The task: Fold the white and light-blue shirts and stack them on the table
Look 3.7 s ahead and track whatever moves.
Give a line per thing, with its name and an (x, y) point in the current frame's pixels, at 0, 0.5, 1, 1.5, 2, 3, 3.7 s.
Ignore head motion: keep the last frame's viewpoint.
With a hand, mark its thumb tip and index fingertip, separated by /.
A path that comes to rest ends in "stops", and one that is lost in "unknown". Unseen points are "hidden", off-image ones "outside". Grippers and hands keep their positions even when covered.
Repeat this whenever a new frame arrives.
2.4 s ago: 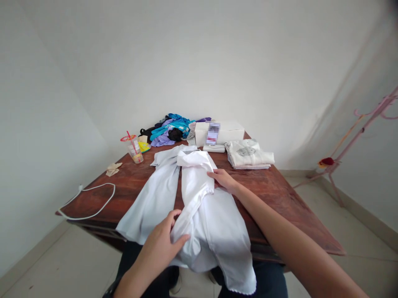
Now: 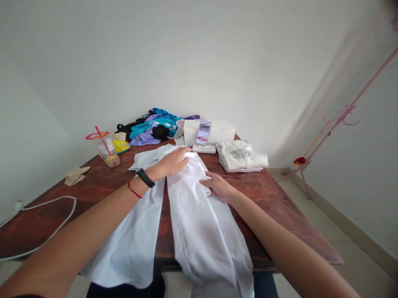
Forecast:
left hand: (186, 157)/(190, 150) (197, 182)/(198, 168) (198, 186)/(199, 171) (200, 192)/(203, 178) (200, 192)/(203, 178) (198, 182)/(201, 174) (184, 179)/(188, 169)
right hand: (198, 181)/(196, 175) (200, 181)/(202, 174) (197, 189)/(203, 181) (200, 190)/(206, 189) (200, 190)/(206, 189) (206, 174)/(208, 179) (200, 189)/(200, 175)

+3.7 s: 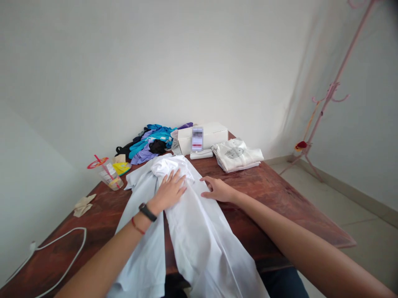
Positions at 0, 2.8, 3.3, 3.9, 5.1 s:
white collared shirt: (202, 219) (182, 234) (205, 251) (194, 253) (194, 217)
right hand: (203, 195)/(200, 182) (205, 225)/(194, 207) outside/(241, 271) (240, 257)/(247, 261) (223, 208)/(215, 195)

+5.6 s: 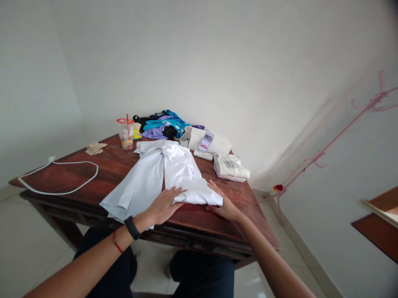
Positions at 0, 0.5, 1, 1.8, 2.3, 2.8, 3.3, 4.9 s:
white collared shirt: (187, 179) (192, 192) (196, 199) (198, 204) stops
left hand: (182, 201)/(186, 191) (185, 234)/(190, 205) (183, 220)/(181, 238) (168, 195)/(194, 190) (179, 190)/(194, 183) (171, 200)/(193, 191) (182, 200)/(197, 190) (185, 212)/(195, 195)
right hand: (208, 208)/(208, 184) (212, 204)/(207, 196) (218, 196)/(217, 203) (218, 195)/(214, 199) (217, 196)/(211, 198) (221, 209)/(220, 194) (219, 207)/(217, 191) (210, 208)/(206, 200)

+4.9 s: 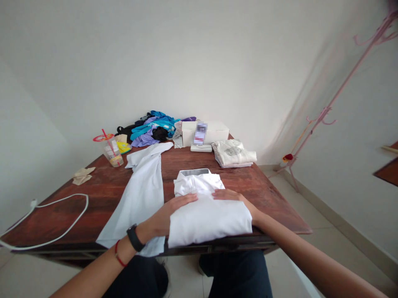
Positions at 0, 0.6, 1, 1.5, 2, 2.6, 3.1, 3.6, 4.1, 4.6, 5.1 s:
white collared shirt: (208, 211) (198, 178) (198, 177) (197, 181) (197, 186) stops
left hand: (192, 227)/(199, 201) (184, 176)/(169, 166) (198, 174)/(199, 162) (197, 177)/(196, 169) (196, 182)/(197, 172) (196, 180)/(196, 171) (192, 176)/(190, 168) (192, 175)/(190, 168) (192, 175)/(190, 168) (192, 175)/(191, 168) (194, 200)/(197, 181)
right hand: (221, 210)/(214, 201) (212, 173)/(219, 169) (200, 172)/(198, 163) (198, 175)/(198, 168) (199, 180)/(198, 172) (198, 179)/(197, 171) (195, 180)/(197, 172) (198, 181)/(196, 174) (194, 186)/(195, 173) (194, 186)/(194, 173) (197, 193)/(193, 175)

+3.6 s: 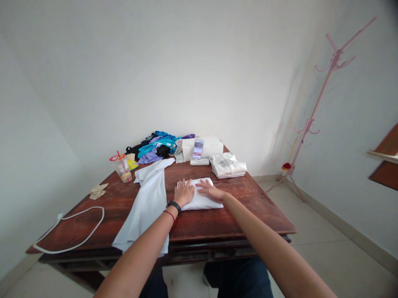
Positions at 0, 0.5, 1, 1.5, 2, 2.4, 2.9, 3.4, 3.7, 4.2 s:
white collared shirt: (198, 195) (198, 194) (198, 196) (196, 195) (195, 193) (196, 194) (207, 195) (204, 202) (204, 198) (220, 130)
left hand: (192, 186)/(190, 180) (191, 186)/(190, 180) (192, 186)/(191, 180) (193, 207)/(195, 190) (196, 203)/(205, 190) (194, 198)/(202, 188) (202, 183)/(202, 179) (208, 201)/(207, 186) (186, 178)/(191, 178) (186, 179)/(192, 183)
right hand: (196, 190)/(195, 184) (193, 195)/(195, 184) (193, 195)/(194, 184) (196, 201)/(193, 186) (206, 184)/(203, 182) (223, 185)/(218, 183) (232, 187)/(214, 190) (210, 198)/(207, 195) (211, 195)/(213, 191) (231, 144)/(229, 133)

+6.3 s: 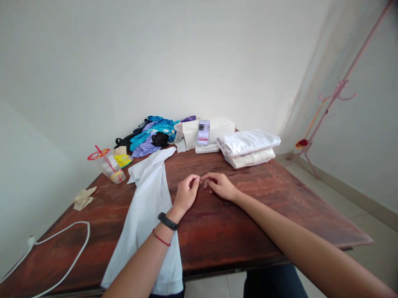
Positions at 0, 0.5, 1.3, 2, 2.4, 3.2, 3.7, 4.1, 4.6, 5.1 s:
left hand: (200, 179)/(203, 181) (199, 179)/(202, 180) (200, 181)/(201, 181) (199, 181)/(200, 181) (199, 181)/(200, 181) (199, 180)/(200, 181) (199, 181)/(201, 181) (197, 179)/(198, 178) (200, 186)/(203, 186) (194, 199)/(195, 192)
right hand: (209, 185)/(201, 183) (210, 183)/(202, 182) (206, 184)/(203, 187) (204, 184)/(201, 186) (204, 184)/(201, 185) (204, 183)/(201, 185) (204, 183)/(202, 185) (213, 168)/(221, 170) (212, 169)/(219, 173) (210, 173)/(217, 176)

